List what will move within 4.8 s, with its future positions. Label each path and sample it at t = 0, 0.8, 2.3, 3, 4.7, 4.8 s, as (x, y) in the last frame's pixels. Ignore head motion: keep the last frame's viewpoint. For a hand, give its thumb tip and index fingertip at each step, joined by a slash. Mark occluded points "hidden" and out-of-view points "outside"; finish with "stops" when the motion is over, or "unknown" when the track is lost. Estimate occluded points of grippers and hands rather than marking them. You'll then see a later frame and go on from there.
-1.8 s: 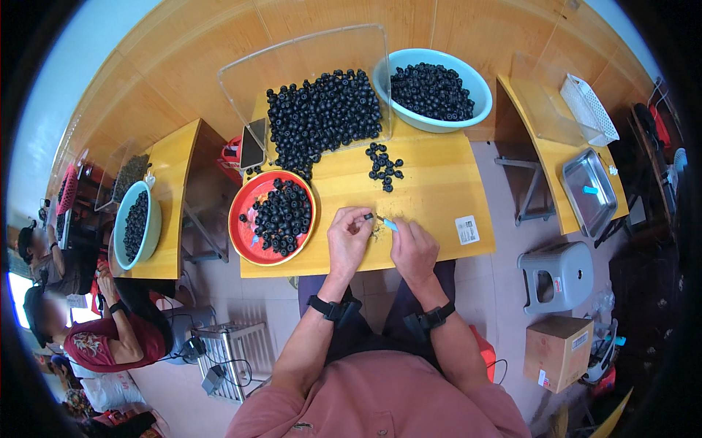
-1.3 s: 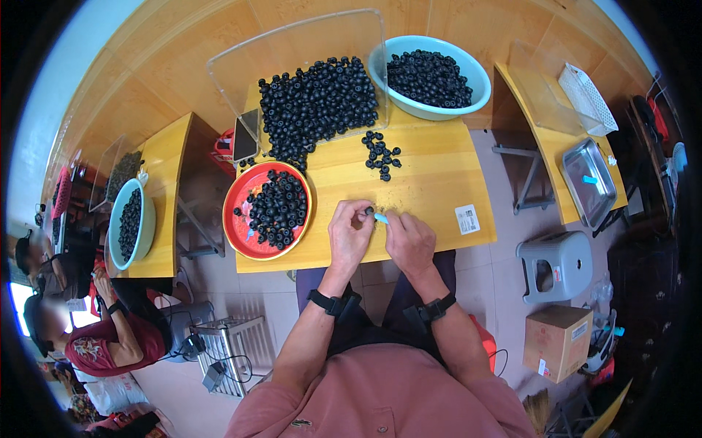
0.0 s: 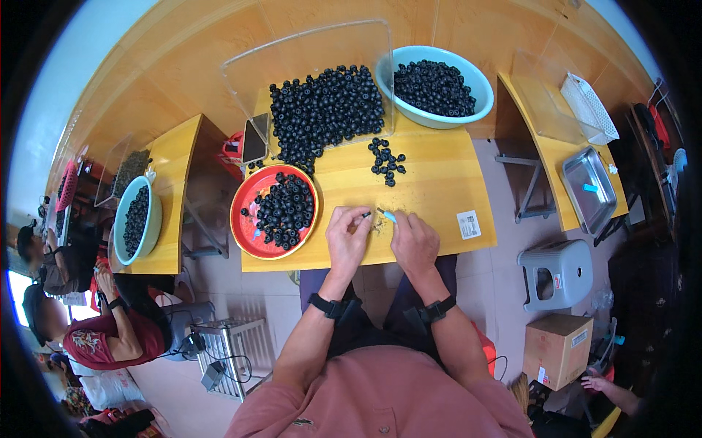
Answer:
small black fruit: hidden (388, 185) (373, 221) (368, 215) hidden hidden
left hand: (369, 220)/(365, 212) (389, 191)/(387, 180) (375, 226)/(369, 216) (370, 221)/(365, 211) (357, 188)/(354, 179) (357, 198)/(355, 189)

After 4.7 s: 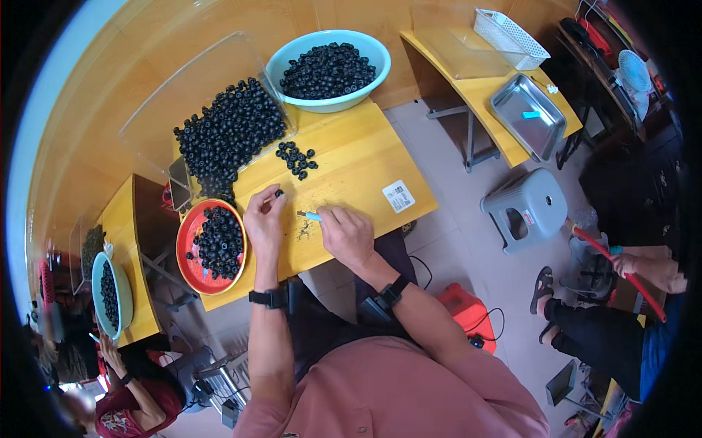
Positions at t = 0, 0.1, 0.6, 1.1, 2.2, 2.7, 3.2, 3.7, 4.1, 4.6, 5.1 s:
small blue-handled knife: (313, 216) (312, 214) (315, 219) (317, 217) (323, 211) (322, 211) (320, 213) (319, 214) (331, 210) (325, 213) (324, 212)
small black fruit: (279, 193) (280, 203) (304, 215) (307, 215) (275, 226) hidden hidden hidden hidden hidden hidden
small black fruit: hidden hidden hidden hidden hidden hidden hidden hidden hidden (310, 177) (305, 196)
left hand: (282, 196)/(277, 188) (285, 206)/(280, 198) (308, 221)/(298, 207) (311, 221)/(302, 207) (278, 230)/(273, 224) (242, 231)/(226, 212) (239, 229)/(214, 218) (245, 237)/(222, 222) (293, 214)/(285, 199) (316, 182)/(310, 173) (299, 214)/(295, 208)

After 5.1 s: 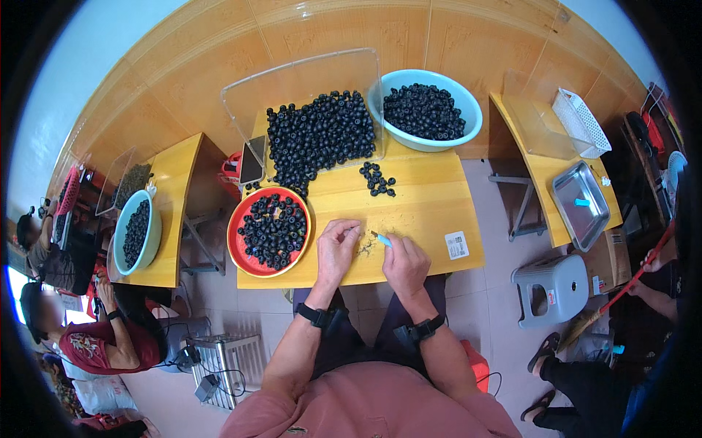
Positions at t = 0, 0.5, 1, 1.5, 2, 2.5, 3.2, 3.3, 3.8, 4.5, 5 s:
small black fruit: (369, 218) (360, 235) (360, 239) (363, 239) (362, 239) (363, 240) (360, 237) (356, 236) (297, 207) hidden hidden
small black fruit: hidden hidden hidden hidden hidden hidden hidden hidden hidden (363, 184) (354, 223)
left hand: (358, 233)/(356, 226) (362, 239)/(358, 231) (363, 244)/(359, 235) (364, 246)/(359, 233) (365, 243)/(357, 233) (364, 245)/(357, 233) (363, 241)/(355, 230) (360, 241)/(354, 230) (299, 210)/(299, 201) (364, 188)/(361, 182) (357, 228)/(358, 218)

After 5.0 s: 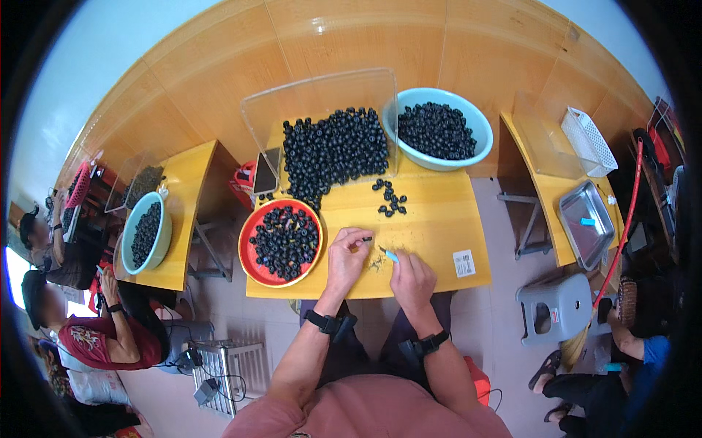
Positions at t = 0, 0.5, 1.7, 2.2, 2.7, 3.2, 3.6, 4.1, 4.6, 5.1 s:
small black fruit: (366, 239) (376, 251) (372, 250) (297, 230) hidden hidden hidden hidden hidden hidden
small black fruit: (382, 209) (382, 209) (382, 209) (382, 209) (382, 209) (372, 243) (376, 251) stops
left hand: (368, 244)/(370, 234) (377, 256)/(376, 242) (376, 254)/(371, 245) (299, 234)/(297, 225) (379, 215)/(382, 203) (375, 247)/(372, 240) (377, 257)/(374, 243) stops

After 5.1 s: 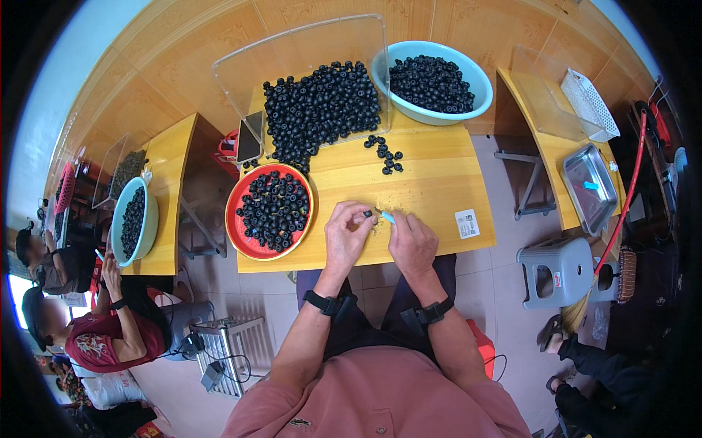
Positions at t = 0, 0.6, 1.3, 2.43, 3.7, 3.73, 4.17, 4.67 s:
small black fruit: (387, 171) (387, 171) (387, 171) (384, 174) (374, 216) (374, 216) (370, 212) (348, 222)
left hand: (374, 219)/(367, 209) (371, 219)/(368, 205) (369, 218)/(362, 207) (383, 179)/(375, 169) (375, 223)/(371, 209) (376, 223)/(371, 210) (373, 217)/(368, 206) (354, 225)/(348, 216)

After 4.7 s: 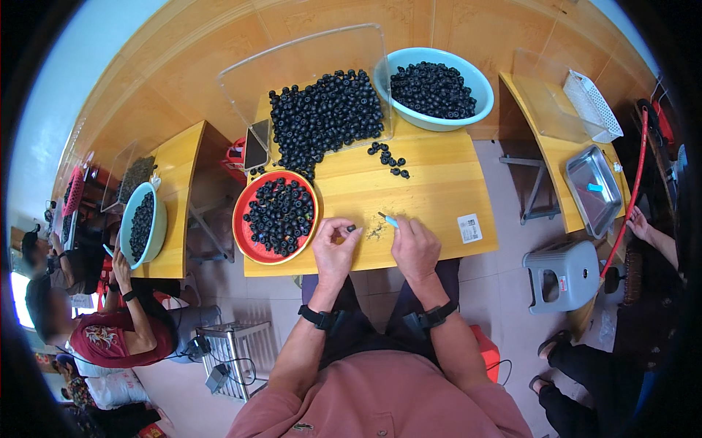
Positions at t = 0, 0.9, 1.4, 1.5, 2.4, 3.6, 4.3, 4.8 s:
small black fruit: (351, 228) (372, 225) (371, 222) (369, 222) hidden hidden hidden hidden
small black fruit: hidden hidden hidden hidden hidden (365, 203) (370, 223) (372, 222)
left hand: (358, 231)/(352, 222) (375, 230)/(370, 219) (376, 228)/(369, 219) (371, 228)/(366, 220) (374, 171)/(386, 146) (370, 210)/(364, 200) (375, 229)/(373, 218) (375, 229)/(372, 213)

